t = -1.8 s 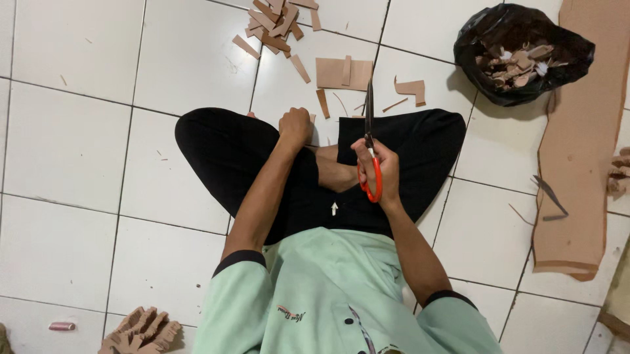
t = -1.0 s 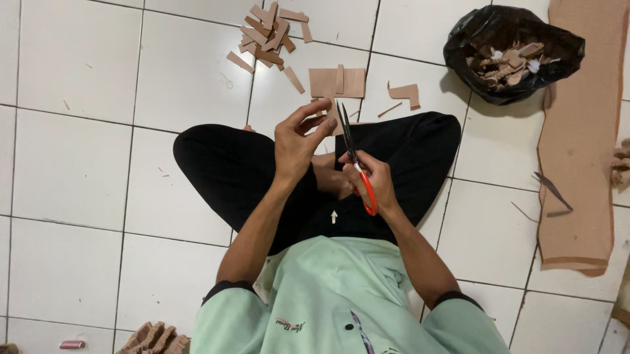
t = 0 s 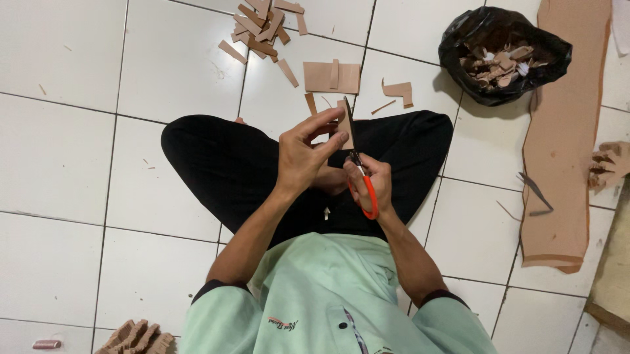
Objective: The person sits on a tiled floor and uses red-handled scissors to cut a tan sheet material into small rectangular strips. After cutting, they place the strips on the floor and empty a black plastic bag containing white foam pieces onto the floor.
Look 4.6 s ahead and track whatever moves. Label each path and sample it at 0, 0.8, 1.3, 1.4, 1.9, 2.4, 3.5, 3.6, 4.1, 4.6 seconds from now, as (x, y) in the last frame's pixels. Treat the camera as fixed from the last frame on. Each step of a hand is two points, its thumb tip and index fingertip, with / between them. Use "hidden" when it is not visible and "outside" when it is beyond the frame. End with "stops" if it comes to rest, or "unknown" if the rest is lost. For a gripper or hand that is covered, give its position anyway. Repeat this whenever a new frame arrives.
red-handled scissors: (358, 165) (363, 154) (375, 153) (375, 151) (376, 156) (371, 163) (363, 160) (364, 160) (368, 163) (374, 160)
rectangular tan sheet piece: (332, 78) (332, 78) (332, 78) (332, 78) (332, 78) (342, 64) (352, 94) (352, 94) (356, 97) (369, 113)
small tan strip: (345, 125) (265, 57) hidden hidden hidden hidden hidden hidden hidden hidden
small brown strip: (311, 103) (312, 102) (263, 49) (260, 64) stops
small tan strip: (287, 73) (287, 73) (271, 46) (270, 58) stops
small tan strip: (335, 73) (335, 73) (335, 73) (335, 73) (277, 21) hidden hidden hidden hidden hidden
left hand: (345, 136)/(341, 108) (317, 109)/(304, 90) (277, 48)/(273, 30) (315, 61)/(310, 48) (298, 44)/(275, 26) (328, 75)/(325, 62) (329, 107)/(318, 87) (330, 107)/(318, 87) (334, 109)/(323, 87) (348, 121)/(340, 98)
right hand: (346, 164)/(345, 174) (357, 154)/(352, 167) (367, 152)/(360, 162) (366, 149)/(360, 162) (368, 154)/(362, 168) (363, 160)/(358, 171) (348, 165)/(349, 155) (350, 165)/(350, 157) (351, 163)/(354, 166) (360, 159)/(357, 159)

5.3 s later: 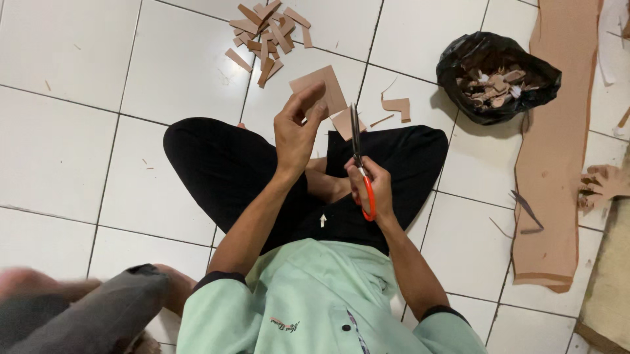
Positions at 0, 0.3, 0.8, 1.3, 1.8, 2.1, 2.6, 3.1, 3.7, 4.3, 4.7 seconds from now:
red-handled scissors: (359, 167) (354, 163) (358, 166) (366, 164) (372, 159) (358, 162) (360, 165) (363, 165) (364, 161) (350, 165) (354, 165)
rectangular tan sheet piece: (319, 92) (327, 97) (334, 102) (348, 117) (339, 98) (335, 90) (342, 101) (346, 103) (342, 112) (335, 98) (339, 99)
left hand: (326, 103)/(323, 83) (335, 113)/(328, 88) (340, 116)/(334, 92) (353, 130)/(352, 103) (343, 111)/(342, 87) (338, 105)/(331, 79) (345, 114)/(337, 86) (347, 119)/(340, 92) (340, 120)/(338, 94) (330, 109)/(321, 82) (334, 111)/(326, 84)
right hand: (349, 166)/(347, 170) (341, 162)/(339, 159) (344, 164)/(343, 164) (353, 162)/(351, 166) (363, 157)/(358, 167) (346, 161)/(345, 157) (344, 165)/(345, 157) (348, 165)/(350, 170) (355, 160)/(351, 167) (335, 165)/(337, 160) (339, 164)/(340, 167)

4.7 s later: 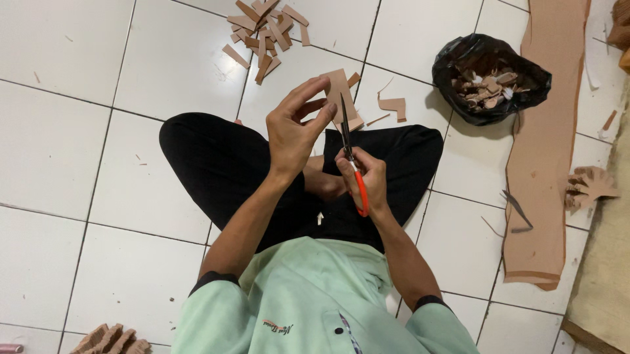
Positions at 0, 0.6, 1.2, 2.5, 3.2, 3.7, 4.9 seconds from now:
red-handled scissors: (351, 162) (359, 161) (343, 169) (356, 156) (377, 158) (375, 133) (346, 146)
rectangular tan sheet piece: (339, 95) (353, 113) (308, 88) hidden hidden hidden hidden
square tan sheet piece: (351, 123) (351, 123) (351, 123) (345, 115) (345, 87) (344, 131) (323, 119)
left hand: (333, 107)/(326, 80) (347, 126)/(344, 97) (308, 84)/(304, 78) (347, 126)/(330, 103) (317, 100)/(315, 106) (335, 151)/(341, 123) (324, 124)/(325, 108)
right hand: (338, 160)/(337, 164) (345, 158)/(343, 163) (338, 167)/(334, 182) (352, 156)/(343, 167) (366, 152)/(359, 158) (353, 140)/(359, 129) (333, 147)/(336, 140)

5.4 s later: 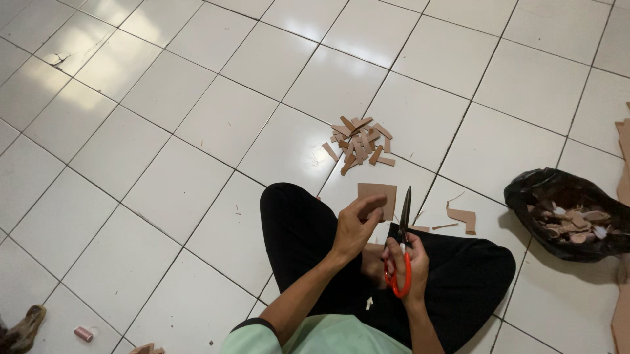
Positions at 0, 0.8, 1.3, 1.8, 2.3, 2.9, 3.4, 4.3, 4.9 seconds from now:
red-handled scissors: (402, 245) (418, 241) (410, 243) (409, 245) (403, 246) (395, 244) (402, 249) (411, 248) (397, 244)
square tan sheet piece: (377, 202) (404, 218) (389, 209) (387, 205) (372, 186) (371, 183) (378, 186) (379, 176) (384, 184)
left hand: (380, 210)/(383, 197) (401, 231)/(407, 223) (390, 220)/(395, 212) (389, 214)/(392, 202) (379, 198)/(379, 184) (381, 196)/(376, 172) (387, 200)/(384, 177) (383, 186)/(381, 166) (387, 196)/(384, 174)
right hand: (391, 240)/(394, 236) (405, 237)/(405, 231) (397, 239)/(398, 231) (395, 241)/(396, 234) (391, 242)/(390, 239) (384, 241)/(383, 236) (390, 244)/(387, 246) (401, 241)/(396, 248) (384, 240)/(385, 235)

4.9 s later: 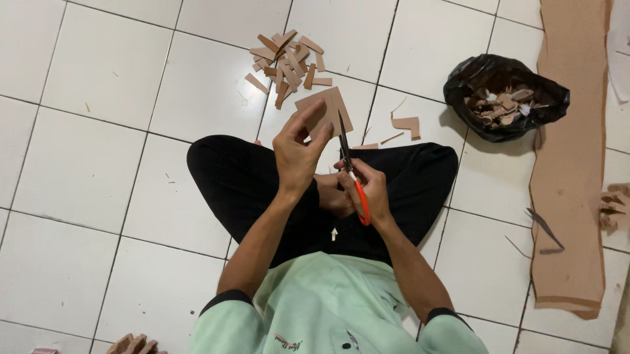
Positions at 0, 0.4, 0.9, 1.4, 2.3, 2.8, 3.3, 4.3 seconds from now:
red-handled scissors: (350, 173) (355, 175) (360, 177) (366, 166) (356, 176) (358, 177) (365, 167) (353, 177)
square tan sheet piece: (325, 114) (331, 115) (336, 118) (338, 126) (335, 115) (338, 118) stops
left hand: (331, 126)/(322, 102) (338, 128)/(329, 103) (344, 131)/(335, 105) (348, 135)/(344, 112) (337, 129)/(329, 104) (340, 132)/(332, 107) (341, 130)/(340, 107) (337, 129)/(328, 104)
right hand: (337, 173)/(337, 167) (341, 175)/(340, 170) (347, 175)/(347, 180) (358, 168)/(355, 179) (343, 177)/(342, 172) (343, 175)/(346, 178) (356, 167)/(353, 177) (338, 177)/(339, 173)

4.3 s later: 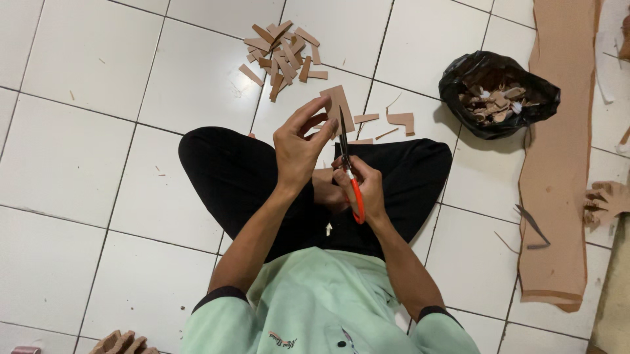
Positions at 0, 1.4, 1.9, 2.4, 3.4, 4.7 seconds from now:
red-handled scissors: (348, 171) (354, 180) (390, 172) (395, 175) (395, 170) (368, 180)
square tan sheet piece: (338, 110) (299, 81) hidden hidden hidden hidden
L-shaped tan scrap: (403, 120) (403, 120) (403, 120) (403, 120) (403, 120) (360, 94)
small tan strip: (361, 142) (361, 142) (361, 142) (361, 142) (361, 109) hidden
small tan strip: (366, 118) (366, 118) (366, 118) (351, 103) (319, 76) hidden
small brown strip: hidden (342, 126) (345, 124) (346, 109) (320, 71) hidden
left hand: (334, 122)/(326, 97) (306, 82)/(295, 78) (342, 123)/(339, 117) (351, 109)/(346, 109) (359, 113)/(356, 104) (347, 102)/(346, 95)
right hand: (334, 171)/(335, 167) (350, 179)/(343, 190) (390, 168)/(376, 177) (392, 169)/(379, 180) (392, 166)/(379, 175) (360, 177)/(356, 184)

